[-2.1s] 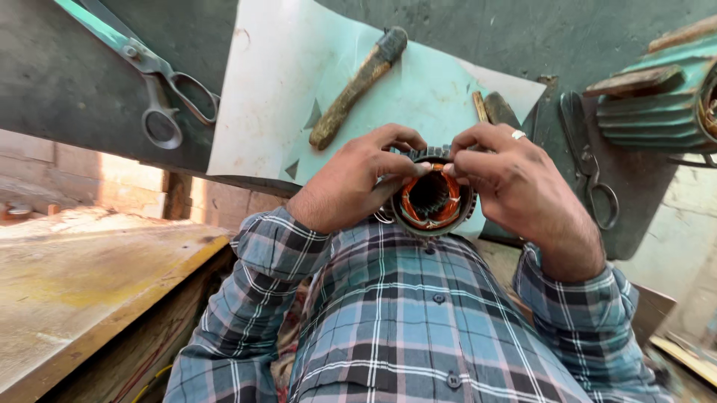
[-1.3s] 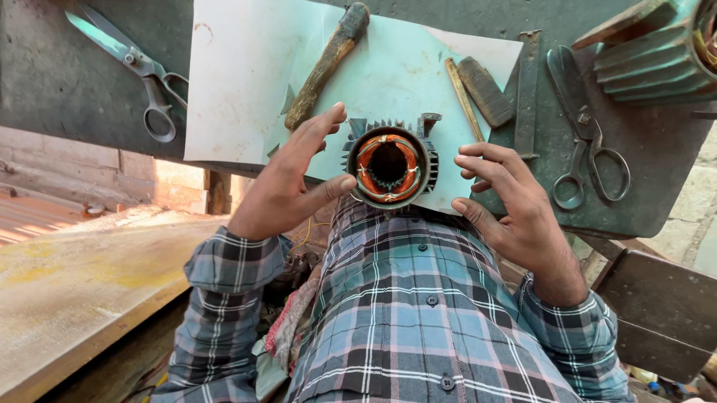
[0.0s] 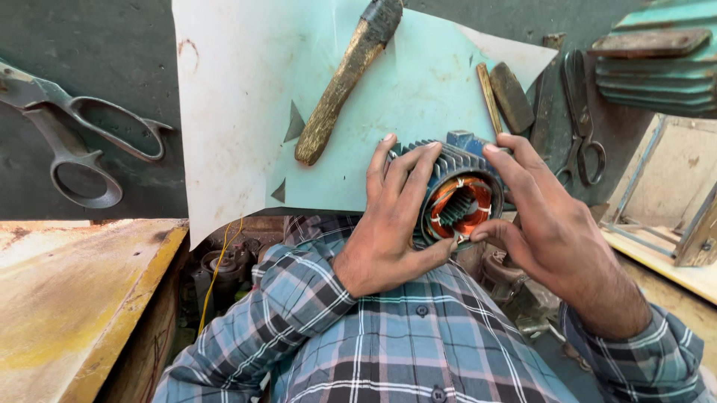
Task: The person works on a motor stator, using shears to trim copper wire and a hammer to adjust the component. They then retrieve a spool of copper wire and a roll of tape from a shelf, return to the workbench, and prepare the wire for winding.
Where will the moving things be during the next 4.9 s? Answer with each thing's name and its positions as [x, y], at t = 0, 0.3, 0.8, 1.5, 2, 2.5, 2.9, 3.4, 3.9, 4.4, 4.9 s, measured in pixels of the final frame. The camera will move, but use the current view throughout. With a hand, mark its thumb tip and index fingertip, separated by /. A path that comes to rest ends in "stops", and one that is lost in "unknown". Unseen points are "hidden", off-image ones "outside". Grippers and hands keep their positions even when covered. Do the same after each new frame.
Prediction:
small finned motor stator with copper windings: [457, 197] [470, 209] [497, 293] hidden hidden hidden hidden hidden hidden hidden hidden
left hand: [448, 248]/[433, 149] [463, 261]/[445, 160] [413, 345]/[397, 296] outside outside outside outside outside outside [459, 400]/outside [393, 381]/[386, 373]
right hand: [477, 235]/[492, 150] [491, 245]/[518, 159] [566, 316]/[619, 269] outside outside outside outside outside outside outside outside/[449, 402]

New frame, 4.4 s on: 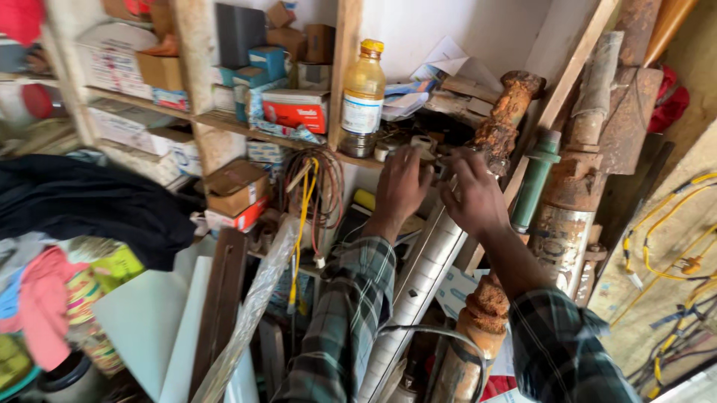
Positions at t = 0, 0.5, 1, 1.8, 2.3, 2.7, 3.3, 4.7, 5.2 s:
roll of white tape: hidden hidden [370, 103] [396, 51] [452, 151] [330, 323] outside outside outside
left hand: [431, 167]/[421, 147] [391, 118]/[392, 114] [361, 86]/[362, 83] [397, 76]/[390, 55] [480, 202]/[442, 162] [376, 313]/[288, 352] [498, 383]/outside [526, 380]/outside [566, 391]/outside
right hand: [443, 188]/[448, 162] [411, 186]/[412, 164] [418, 181]/[413, 155] [391, 147]/[377, 110] [545, 124]/[516, 77] [353, 145]/[305, 144] [468, 385]/outside [513, 386]/outside [526, 368]/[520, 373]

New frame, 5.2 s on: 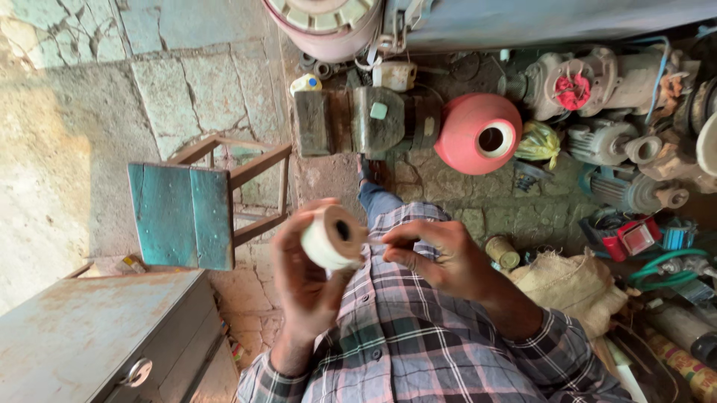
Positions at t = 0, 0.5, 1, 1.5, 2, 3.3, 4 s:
roll of white tape: [334, 237] [304, 232] [301, 232] [296, 235] [306, 215] [341, 206] [325, 178]
blue-grey metal cabinet door: [549, 22] [549, 22] [651, 11] outside outside stops
left hand: [358, 261]/[313, 212] [327, 252]/[279, 210] [325, 248]/[280, 207] [311, 262]/[280, 214] [316, 241]/[308, 211] [354, 221]/[345, 200] [333, 186]/[322, 156]
right hand: [391, 260]/[388, 242] [445, 64]/[513, 24] outside/[544, 9] outside [381, 178]/[377, 153] [340, 235]/[348, 201] [333, 198]/[333, 171]

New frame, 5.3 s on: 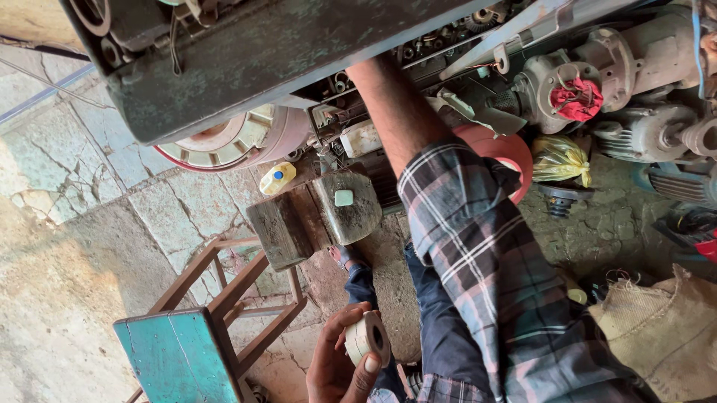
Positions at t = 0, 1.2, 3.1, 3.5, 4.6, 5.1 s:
roll of white tape: [367, 340] [390, 363] outside outside outside outside
white spool of copper wire: hidden hidden [612, 218] outside outside outside
left hand: [373, 351]/[357, 311] [401, 377]/[383, 336] outside outside outside outside
right hand: [317, 15]/[322, 4] [355, 58]/[366, 29] [663, 238]/[671, 210] outside outside outside

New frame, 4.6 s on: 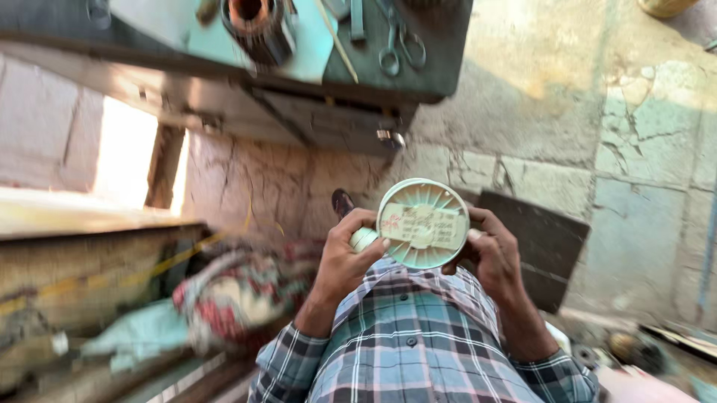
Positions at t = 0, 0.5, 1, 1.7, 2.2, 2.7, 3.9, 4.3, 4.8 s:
roll of white tape: [364, 240] [281, 136] [336, 67] [325, 46] stops
white spool of copper wire: [422, 223] [336, 127] [399, 74] [403, 61] [383, 80] [385, 76] [384, 57] [390, 36] [380, 41]
left hand: [388, 245]/[385, 231] [296, 131]/[295, 120] [337, 64]/[342, 50] [353, 49]/[348, 30] [369, 82]/[364, 26] [369, 64]/[365, 55] [364, 53]/[365, 35] [351, 70]/[349, 70] [368, 74]/[373, 74]
right hand: [474, 236]/[455, 217] [375, 134]/[379, 124] [423, 72]/[426, 82] [428, 50]/[422, 52] [422, 109]/[406, 105] [417, 105]/[401, 101] [423, 75]/[402, 77] [404, 34]/[418, 36] [424, 85]/[416, 80]

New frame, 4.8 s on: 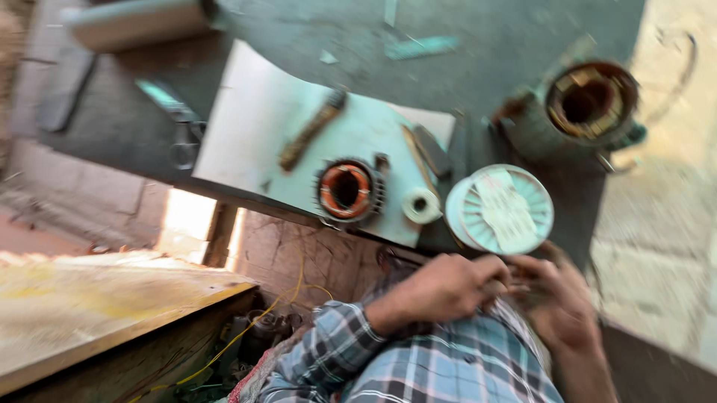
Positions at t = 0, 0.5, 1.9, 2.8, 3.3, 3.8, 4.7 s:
white spool of copper wire: [502, 210] [502, 210] [502, 210] [502, 210] [502, 210] [502, 210] [472, 137]
left hand: [504, 292]/[505, 283] [432, 236]/[435, 237] [510, 344]/[508, 346] [524, 341]/[529, 338] [532, 350]/[543, 345] [460, 329]/[464, 322] [409, 272]/[416, 263]
right hand: [550, 261]/[536, 243] [602, 191]/[619, 176] outside outside outside [596, 359]/[597, 327] [501, 144]/[496, 121]

